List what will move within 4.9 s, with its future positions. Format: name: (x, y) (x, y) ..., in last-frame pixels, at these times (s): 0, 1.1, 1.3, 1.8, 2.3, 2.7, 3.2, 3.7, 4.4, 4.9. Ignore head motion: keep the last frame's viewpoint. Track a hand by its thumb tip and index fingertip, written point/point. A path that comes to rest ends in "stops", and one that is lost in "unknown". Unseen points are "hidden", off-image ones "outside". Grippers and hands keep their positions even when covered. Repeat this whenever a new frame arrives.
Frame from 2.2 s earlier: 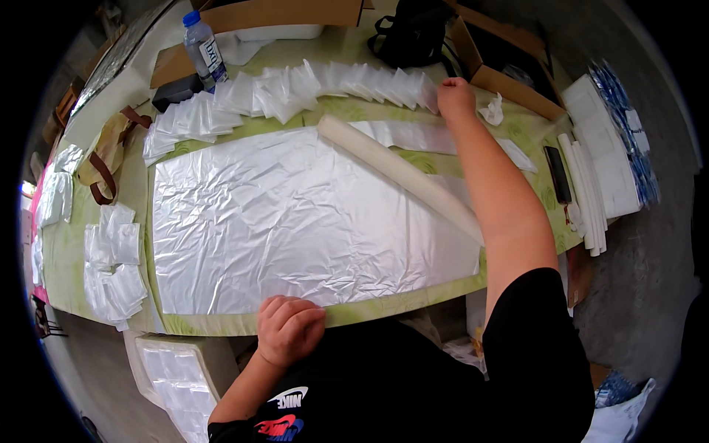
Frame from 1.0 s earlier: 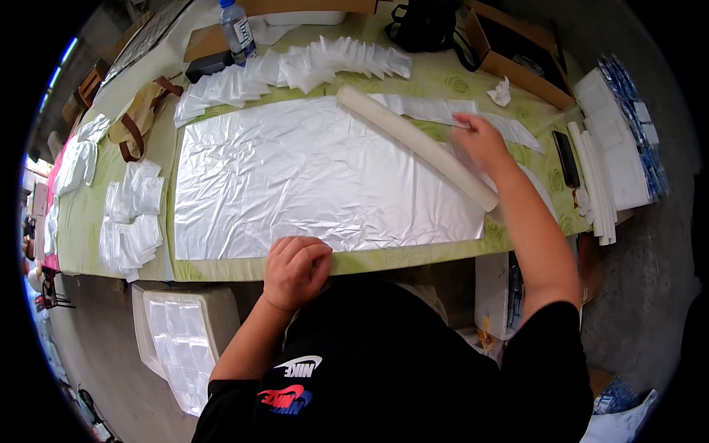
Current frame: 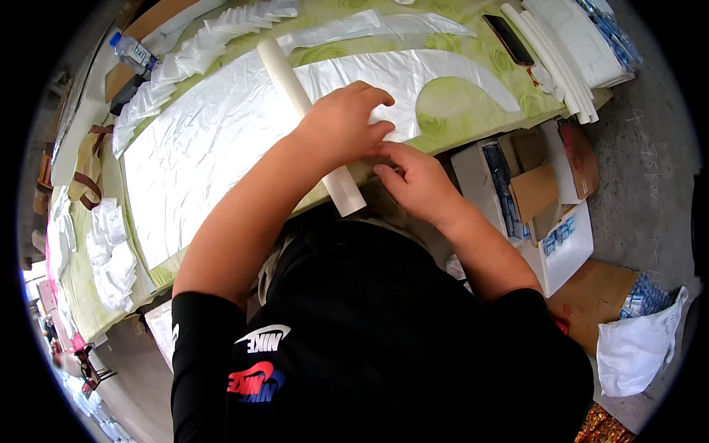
left hand: (386, 126)/(383, 108) (393, 124)/(388, 114) (393, 123)/(388, 115) (391, 110)/(389, 110) (387, 102)/(388, 106) (396, 121)/(391, 112) (387, 104)/(377, 104) (387, 89)/(375, 95) (394, 81)/(368, 61) (341, 35)/(325, 27)
right hand: (381, 172)/(374, 153) (397, 178)/(388, 165) (397, 172)/(393, 157) (401, 142)/(398, 124) (394, 135)/(395, 113) (396, 104)/(403, 83) (403, 119)/(408, 96) (409, 120)/(403, 102) (404, 71)/(404, 36) (397, 83)/(403, 43)

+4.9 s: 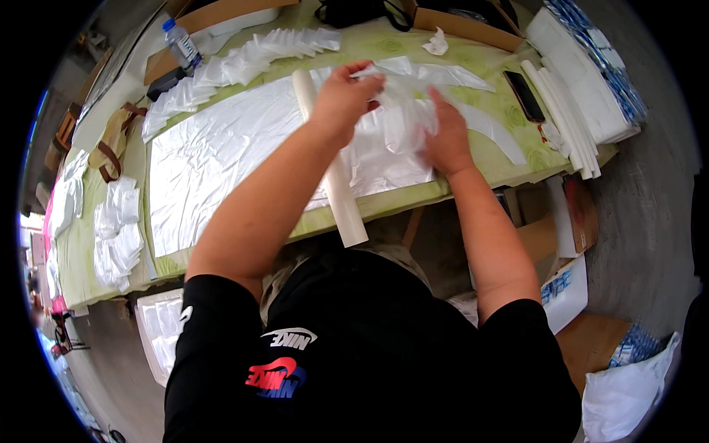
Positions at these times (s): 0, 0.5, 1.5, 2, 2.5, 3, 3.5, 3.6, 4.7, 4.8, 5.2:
white plastic tube: (329, 156) (329, 156) (311, 162) (272, 170) (276, 173) (277, 169) (273, 170) (274, 170) (205, 193) (199, 197) (163, 208)
thin white plastic apron: (282, 150) (271, 156) (248, 155) (217, 169) (214, 173) (213, 171) (210, 165) (210, 164) (189, 184) (182, 185) (161, 197)
left hand: (380, 77)/(365, 66) (202, 160)/(185, 143) (312, 160)/(316, 140) (272, 182)/(269, 145) (273, 184)/(269, 149) (267, 179)/(263, 145) (239, 179)/(243, 162) (239, 179)/(242, 163) (181, 194)/(183, 181) (194, 200)/(190, 177) (179, 217)/(172, 192)
right hand: (421, 129)/(431, 92) (451, 114)/(474, 88) (333, 219)/(324, 204) (286, 131)/(290, 105) (447, 76)/(470, 58) (309, 132)/(312, 97) (256, 196)/(244, 183) (257, 198)/(246, 186) (248, 225)/(237, 224) (257, 241)/(246, 240) (268, 249)/(259, 245)

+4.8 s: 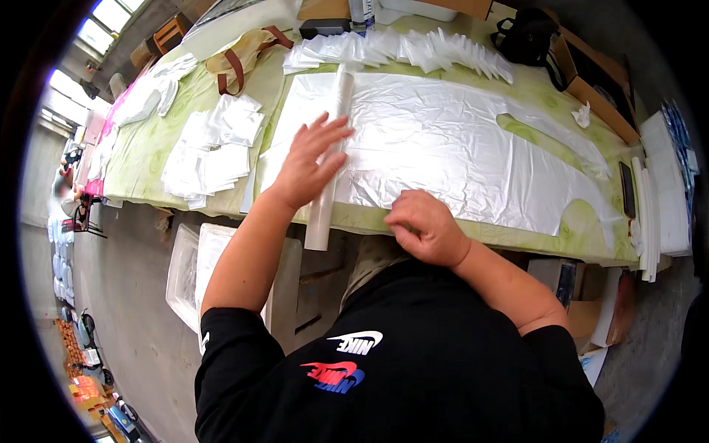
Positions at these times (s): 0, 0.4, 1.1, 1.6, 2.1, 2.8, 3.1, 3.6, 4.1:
white plastic tube: (330, 155) (278, 148) (300, 153) (300, 153) (301, 154) (393, 170) (395, 173) (360, 164) (315, 156)
thin white plastic apron: (316, 135) (280, 136) (294, 141) (295, 142) (299, 143) (362, 156) (379, 158) (354, 154) (318, 143)
left hand: (336, 156)/(341, 132) (302, 166)/(304, 137) (259, 139)/(230, 118) (267, 131)/(264, 111) (296, 124)/(286, 121) (319, 144)/(327, 132) (349, 166)/(359, 150) (330, 151)/(339, 143) (309, 151)/(305, 137)
right hand: (398, 226)/(392, 221) (406, 238)/(402, 231) (405, 236)/(402, 231) (406, 237)/(402, 231) (404, 240)/(401, 233) (404, 233)/(397, 218) (390, 224)/(384, 205) (340, 206)/(335, 202) (395, 239)/(392, 233)

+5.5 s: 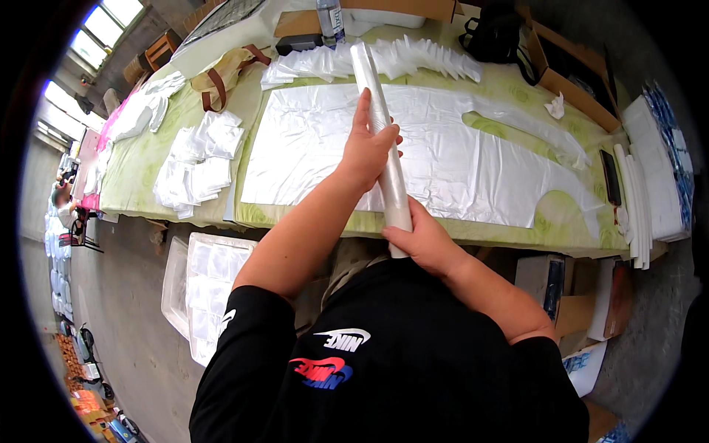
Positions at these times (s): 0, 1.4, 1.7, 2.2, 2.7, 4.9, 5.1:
white plastic tube: (383, 150) (452, 123) (421, 168) (446, 123) (449, 136) stops
thin white plastic apron: (380, 133) (395, 170) (385, 177) (385, 172) (400, 237) (412, 199) (413, 191)
left hand: (395, 128)/(363, 94) (406, 212)/(413, 210) (399, 219)/(405, 217) (397, 227)/(402, 224) (365, 243)/(392, 224) (397, 212)/(396, 200) (393, 203)/(391, 180)
right hand: (385, 230)/(390, 196) (487, 171)/(491, 143) (485, 206)/(482, 173) (479, 174)/(476, 137) (418, 220)/(400, 205) (425, 214)/(428, 204) (420, 206)/(430, 204)

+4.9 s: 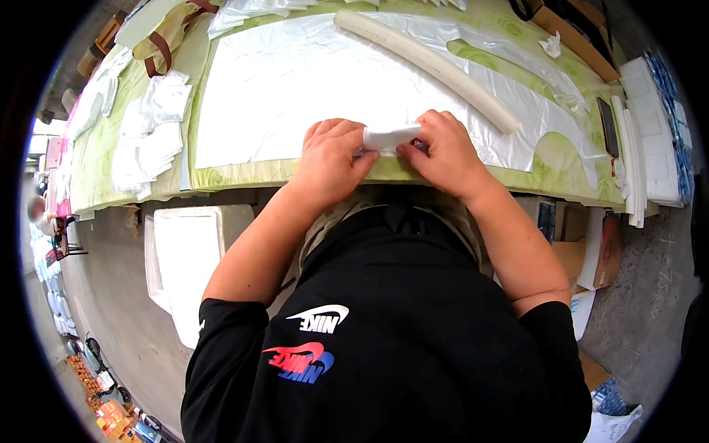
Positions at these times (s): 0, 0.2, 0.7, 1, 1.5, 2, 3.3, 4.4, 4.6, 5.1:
white plastic tube: (432, 64) (432, 64) (432, 64) (432, 64) (432, 64) (432, 64) (444, 79) (435, 114) stops
thin white plastic apron: (391, 137) (391, 128) (384, 123) (388, 125) (378, 196) (419, 141) (469, 3) stops
left hand: (374, 153)/(372, 139) (367, 143)/(363, 117) (382, 136)/(382, 93) (389, 145)/(392, 105) (373, 182)/(387, 179) (331, 104)/(333, 96) (365, 157)/(370, 143) (496, 135)/(492, 132) (497, 133)/(493, 129) (506, 125)/(495, 120)
right hand: (406, 153)/(409, 142) (401, 144)/(412, 141) (404, 134)/(411, 129) (403, 129)/(397, 92) (390, 188)/(381, 155) (434, 147)/(445, 129) (486, 153)/(491, 109) (495, 200)/(499, 181) (498, 189)/(503, 170) (502, 182)/(503, 169)

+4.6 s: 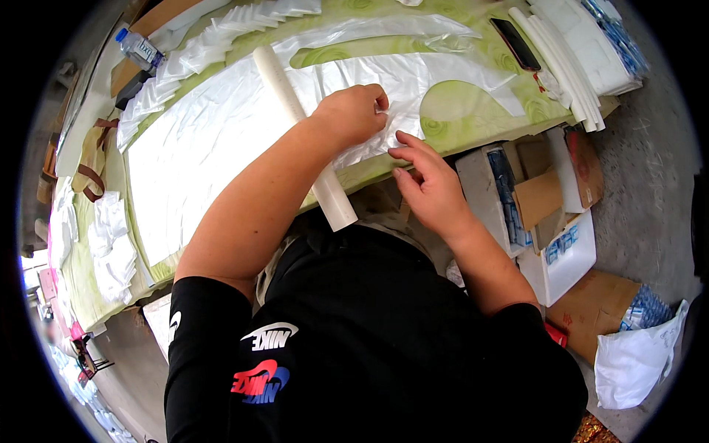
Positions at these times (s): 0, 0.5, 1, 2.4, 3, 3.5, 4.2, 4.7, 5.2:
white plastic tube: (304, 135) (304, 135) (304, 135) (304, 135) (293, 135) (255, 155) stops
thin white plastic apron: (251, 135) (250, 135) (248, 137) (240, 144) (230, 145) (199, 167) (197, 172) (193, 174) (194, 168)
left hand: (378, 116)/(377, 112) (383, 103)/(375, 103) (382, 111)/(373, 104) (287, 150)/(277, 121) (296, 144)/(298, 109) (263, 170)/(257, 138) stops
right hand: (397, 173)/(393, 151) (398, 164)/(397, 149) (420, 61)/(434, 26) (433, 80)/(453, 55) (317, 190)/(300, 168) (290, 120)/(279, 95) (481, 28)/(495, 14) (361, 68)/(353, 35) (238, 161)/(211, 127)

